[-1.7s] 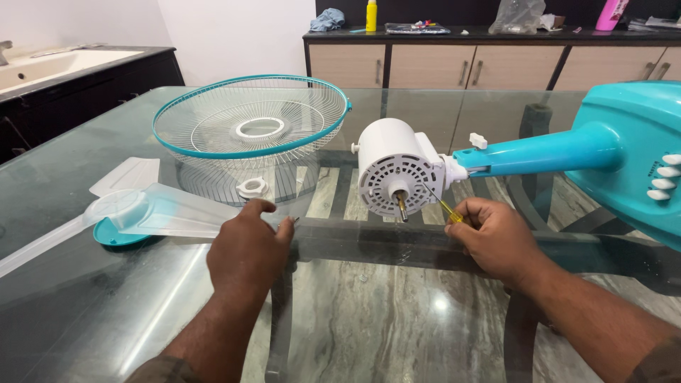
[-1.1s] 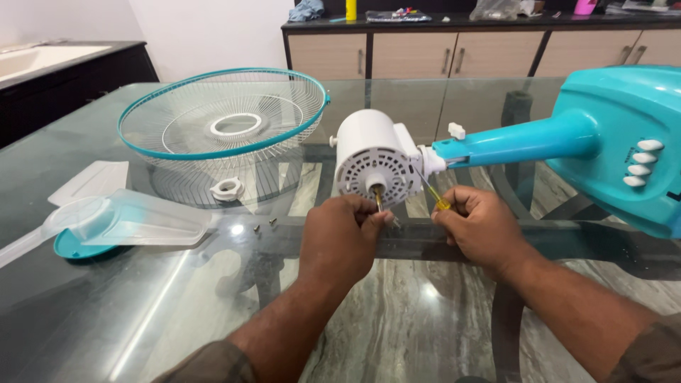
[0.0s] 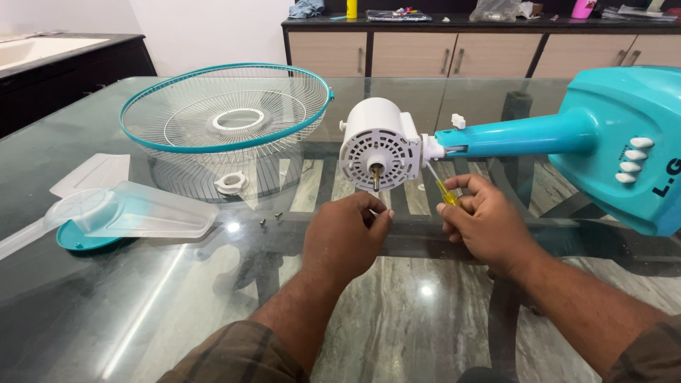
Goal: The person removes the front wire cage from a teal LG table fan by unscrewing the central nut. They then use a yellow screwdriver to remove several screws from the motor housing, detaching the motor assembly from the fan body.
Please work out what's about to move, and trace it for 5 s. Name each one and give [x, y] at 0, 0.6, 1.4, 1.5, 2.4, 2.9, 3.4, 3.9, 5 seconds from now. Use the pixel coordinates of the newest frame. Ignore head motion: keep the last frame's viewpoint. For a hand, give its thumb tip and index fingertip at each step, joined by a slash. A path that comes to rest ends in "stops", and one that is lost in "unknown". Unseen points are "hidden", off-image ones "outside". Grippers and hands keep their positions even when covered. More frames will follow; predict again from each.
yellow screwdriver: [444, 190] [431, 204] [387, 218] [386, 218] [388, 216] [387, 215] [384, 205] stops
left hand: [390, 214]/[382, 216] [401, 232]/[381, 218] [399, 257]/[383, 209] [400, 256]/[384, 211] [401, 249]/[382, 212] [397, 238]/[379, 211] [398, 231]/[383, 216] [401, 236]/[382, 201] [398, 231]/[390, 198]
right hand: [441, 208]/[442, 197] [433, 212]/[433, 214] [392, 200]/[371, 216] [392, 201]/[370, 216] [396, 201]/[374, 216] [392, 200]/[379, 213] stops

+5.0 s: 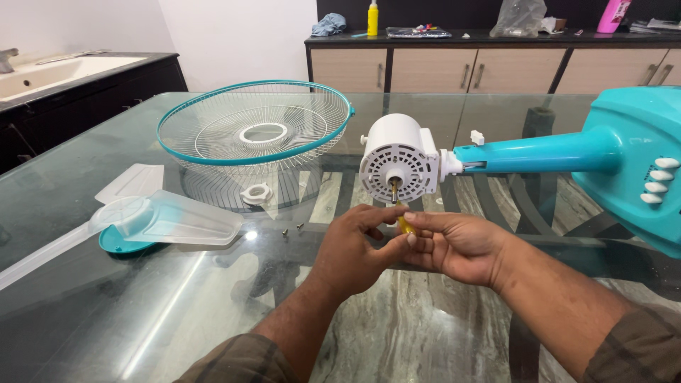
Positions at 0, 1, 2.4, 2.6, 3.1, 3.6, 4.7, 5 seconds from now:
yellow screwdriver: [403, 220] [403, 221] [403, 223] [404, 224] [405, 222] [406, 221] [456, 216] [463, 215]
left hand: [413, 244]/[405, 211] [413, 246]/[406, 214] [416, 250]/[407, 217] [415, 250]/[407, 218] [416, 248]/[407, 217] [416, 250]/[409, 214] [408, 254]/[391, 222] [404, 246]/[404, 221]
right hand: [410, 214]/[396, 221] [415, 215]/[398, 223] [410, 213]/[388, 220] [410, 213]/[388, 221] [412, 210]/[389, 221] [415, 217]/[398, 219] [456, 222]/[448, 213] [471, 225]/[473, 210]

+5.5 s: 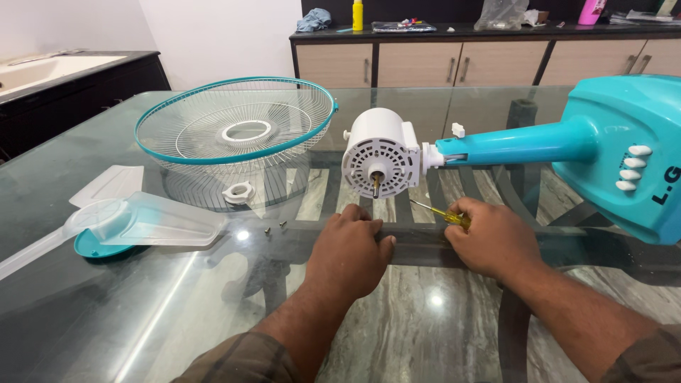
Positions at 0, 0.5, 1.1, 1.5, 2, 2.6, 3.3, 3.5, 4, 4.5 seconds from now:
yellow screwdriver: [445, 215] [447, 214] [449, 215] [446, 215] [446, 216] [434, 201] [390, 193] [389, 195] [386, 197] [383, 196]
left hand: [391, 239]/[379, 227] [311, 253]/[290, 243] [293, 250]/[278, 230] [356, 215]/[362, 223] [378, 194]/[387, 208] [379, 200]/[386, 212] [413, 226]/[387, 192] [415, 232]/[385, 191] [407, 226]/[383, 195] [396, 222]/[380, 195]
right hand: [452, 231]/[454, 213] [455, 230]/[455, 213] [456, 232]/[457, 214] [453, 231]/[455, 214] [452, 232]/[454, 218] [448, 214]/[436, 211] [400, 191]/[385, 199] [398, 187]/[383, 199] [395, 189]/[380, 198] [395, 195]/[380, 199]

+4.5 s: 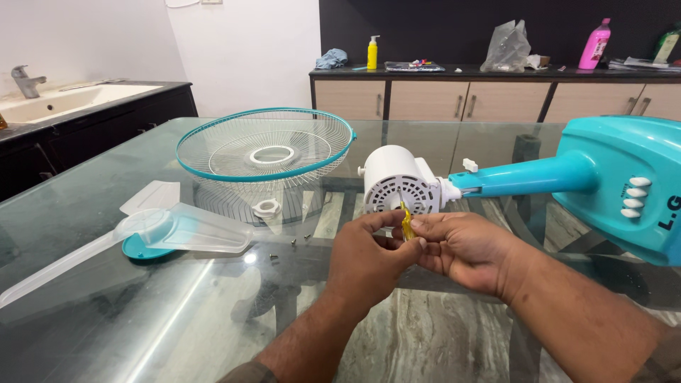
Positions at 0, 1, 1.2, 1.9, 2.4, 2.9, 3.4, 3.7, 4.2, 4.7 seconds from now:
left hand: [420, 244]/[403, 218] [416, 234]/[401, 214] [416, 230]/[402, 210] [428, 242]/[413, 219] [436, 242]/[390, 202] [432, 241]/[395, 211] [432, 233]/[407, 215] [394, 216]/[408, 229] [404, 228]/[409, 217] [405, 227]/[409, 219]
right hand: [418, 219]/[402, 222] [415, 217]/[397, 219] [415, 217]/[394, 218] [420, 214]/[408, 218] [411, 212]/[406, 216] [423, 226]/[406, 228] [424, 220]/[413, 226] [417, 226]/[406, 235] [415, 228]/[406, 236] [414, 229]/[410, 240]

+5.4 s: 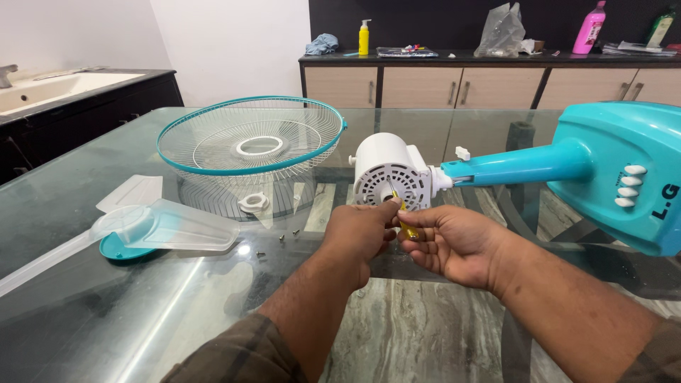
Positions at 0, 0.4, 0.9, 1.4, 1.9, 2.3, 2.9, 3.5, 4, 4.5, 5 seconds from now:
right hand: [404, 215]/[400, 225] [405, 218]/[395, 229] [407, 213]/[393, 223] [407, 212]/[402, 224] [402, 215]/[401, 227] [418, 214]/[401, 222] [409, 210]/[405, 221] [429, 213]/[405, 221] [417, 214]/[407, 224] [405, 221]/[413, 229] [423, 214]/[402, 221]

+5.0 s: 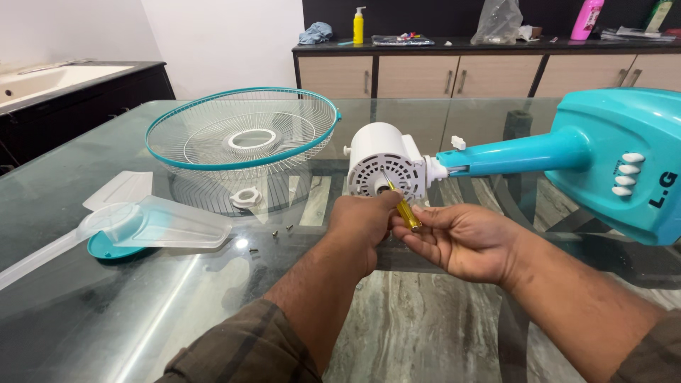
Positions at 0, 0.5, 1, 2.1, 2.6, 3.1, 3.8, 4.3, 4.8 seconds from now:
right hand: [420, 206]/[399, 213] [408, 208]/[399, 216] [398, 209]/[400, 216] [410, 211]/[401, 222] stops

